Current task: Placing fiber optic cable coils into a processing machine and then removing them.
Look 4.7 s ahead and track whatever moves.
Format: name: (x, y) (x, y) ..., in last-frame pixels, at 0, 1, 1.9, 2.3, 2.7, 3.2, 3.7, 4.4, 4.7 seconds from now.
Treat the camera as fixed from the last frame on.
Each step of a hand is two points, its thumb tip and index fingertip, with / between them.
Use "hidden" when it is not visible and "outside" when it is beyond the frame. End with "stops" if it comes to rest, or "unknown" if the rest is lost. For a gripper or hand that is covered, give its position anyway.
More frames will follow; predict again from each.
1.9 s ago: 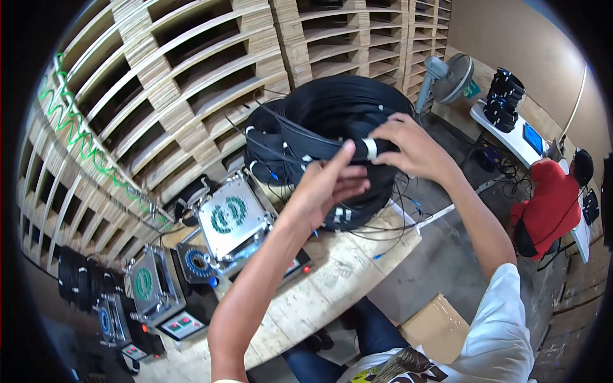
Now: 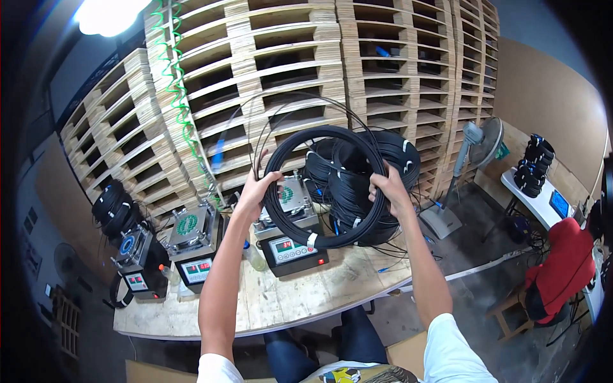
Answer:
black fiber optic cable coil with blue connectors: (324, 187) (286, 243) (276, 256) (291, 268) (287, 259) (279, 260) (288, 265) (268, 260) (264, 261)
left hand: (279, 175)/(268, 153) (239, 251)/(241, 253) (231, 263)/(231, 263) (258, 255)/(259, 250) (261, 245)/(260, 240) (261, 247)/(253, 240) (257, 266)/(243, 246) (236, 260)/(231, 250) (232, 261)/(228, 253)
right hand: (370, 177)/(370, 162) (377, 184)/(369, 186) (387, 140)/(380, 141) (312, 172)/(308, 173) (284, 236)/(275, 207) (284, 236)/(272, 219) (296, 239)/(285, 229) (272, 178)/(270, 169) (261, 111)/(256, 106)

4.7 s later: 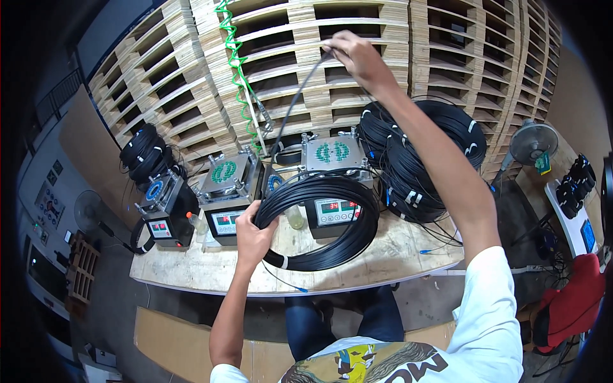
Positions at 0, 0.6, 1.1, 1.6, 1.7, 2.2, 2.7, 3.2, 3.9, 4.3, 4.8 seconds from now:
black fiber optic cable coil with blue connectors: (316, 222) (298, 235) (307, 211) (319, 202) (322, 202) (335, 218) (343, 202) (357, 206) (339, 201) (321, 171) (334, 179)
left hand: (277, 217)/(273, 208) (263, 224)/(258, 213) (258, 211)/(259, 206) (276, 212)/(273, 206) (280, 216)/(276, 211) (293, 224)/(265, 203) (280, 223)/(245, 195) (282, 201)/(265, 149) (295, 206)/(291, 188) (273, 197)/(267, 193) (315, 227)/(305, 220)
right hand: (334, 54)/(328, 48) (378, 105)/(373, 101) (371, 174)/(364, 176) (386, 165)/(366, 168) (365, 182)/(368, 161) (368, 195)/(362, 170) (379, 176)/(371, 149) (388, 180)/(372, 150) (358, 162)/(340, 133) (334, 275)/(334, 271) (386, 204)/(384, 205)

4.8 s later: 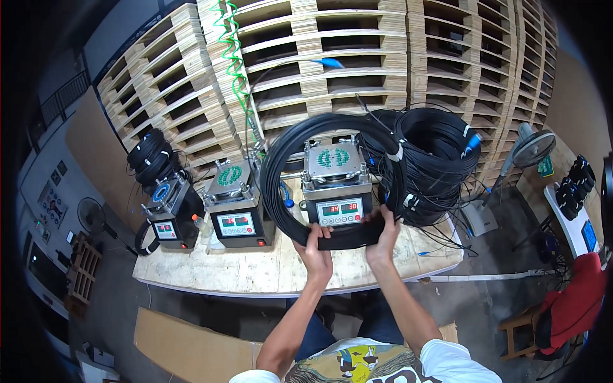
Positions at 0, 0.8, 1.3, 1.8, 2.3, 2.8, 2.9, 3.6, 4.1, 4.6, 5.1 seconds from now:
black fiber optic cable coil with blue connectors: (332, 182) (335, 187) (334, 189) (340, 194) (339, 193) (336, 188) (335, 189) (336, 187) (336, 185) stops
left hand: (315, 227)/(305, 220) (293, 186)/(284, 179) (298, 191)/(291, 190) (280, 186)/(288, 188) (264, 177)/(270, 176) (273, 203)/(279, 201) (279, 200)/(282, 199) (337, 200)/(338, 193) (340, 210)/(340, 203) (346, 215)/(346, 209) (350, 220)/(350, 212)
right hand: (382, 206)/(380, 206) (380, 166)/(377, 168) (375, 164)/(373, 170) (381, 162)/(377, 163) (376, 145)/(373, 138) (375, 160)/(372, 159) (375, 169)/(372, 168) (347, 201)/(338, 204) (347, 215)/(339, 213) (351, 216)/(342, 222) (356, 219)/(347, 220)

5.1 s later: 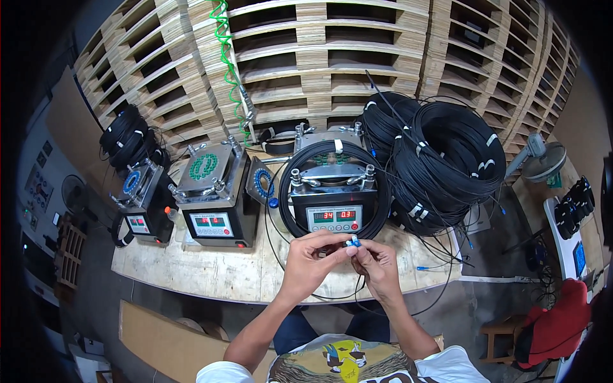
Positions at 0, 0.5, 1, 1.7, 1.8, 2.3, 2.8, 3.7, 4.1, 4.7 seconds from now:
left hand: (351, 251)/(352, 238) (320, 234)/(325, 233) (354, 254)/(359, 242) (335, 227)/(337, 224) (334, 234)/(336, 232) (186, 222)/(188, 223) (188, 226)/(189, 228) (301, 218)/(308, 216) (249, 144)/(247, 142) (312, 132)/(312, 128)
right hand: (358, 248)/(346, 245) (350, 252)/(348, 245) (363, 261)/(353, 262) (367, 261)/(356, 263) (366, 255)/(354, 258) (345, 237)/(339, 243) (342, 228)/(336, 233) (368, 226)/(355, 230) (394, 150)/(392, 148) (345, 132)/(343, 130)

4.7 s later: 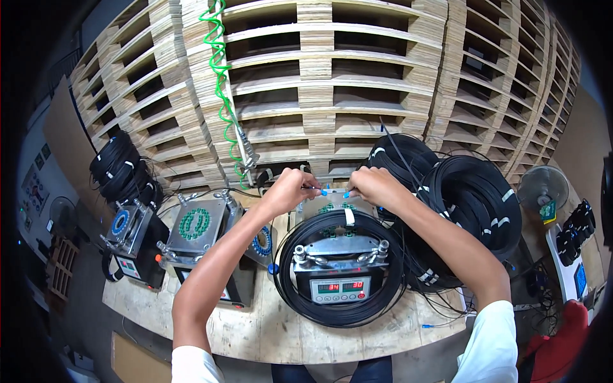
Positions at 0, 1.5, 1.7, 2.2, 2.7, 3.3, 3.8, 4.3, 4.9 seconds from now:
left hand: (317, 192)/(317, 187) (325, 199)/(323, 195) (327, 198)/(329, 195) (335, 194)/(341, 193) (345, 181)/(340, 191) (337, 187)/(342, 193) stops
right hand: (353, 192)/(351, 188) (351, 205)/(348, 197) (354, 202)/(347, 196) (355, 199)/(349, 192) (351, 178)/(357, 175) (368, 174)/(366, 172) (373, 175)/(378, 167) (370, 175)/(367, 185) (371, 172)/(370, 186)

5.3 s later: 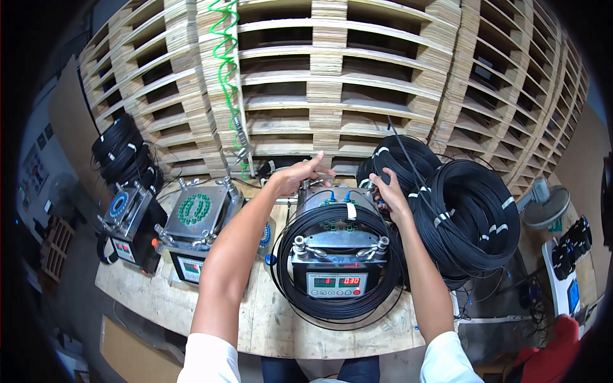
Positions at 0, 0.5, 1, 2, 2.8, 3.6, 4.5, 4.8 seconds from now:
left hand: (324, 151)/(332, 173) (298, 164)/(300, 165) (296, 169)/(299, 173) (295, 169)/(290, 162) (307, 256)/(297, 256) (290, 259)/(285, 247) (285, 251)/(285, 251) (282, 249)/(284, 251)
right hand: (371, 175)/(383, 171) (371, 174)/(382, 170) (371, 173)/(381, 171) (369, 172)/(378, 171) (384, 250)/(379, 238) (378, 259)/(376, 242) (372, 266)/(381, 259) (390, 257)/(389, 252)

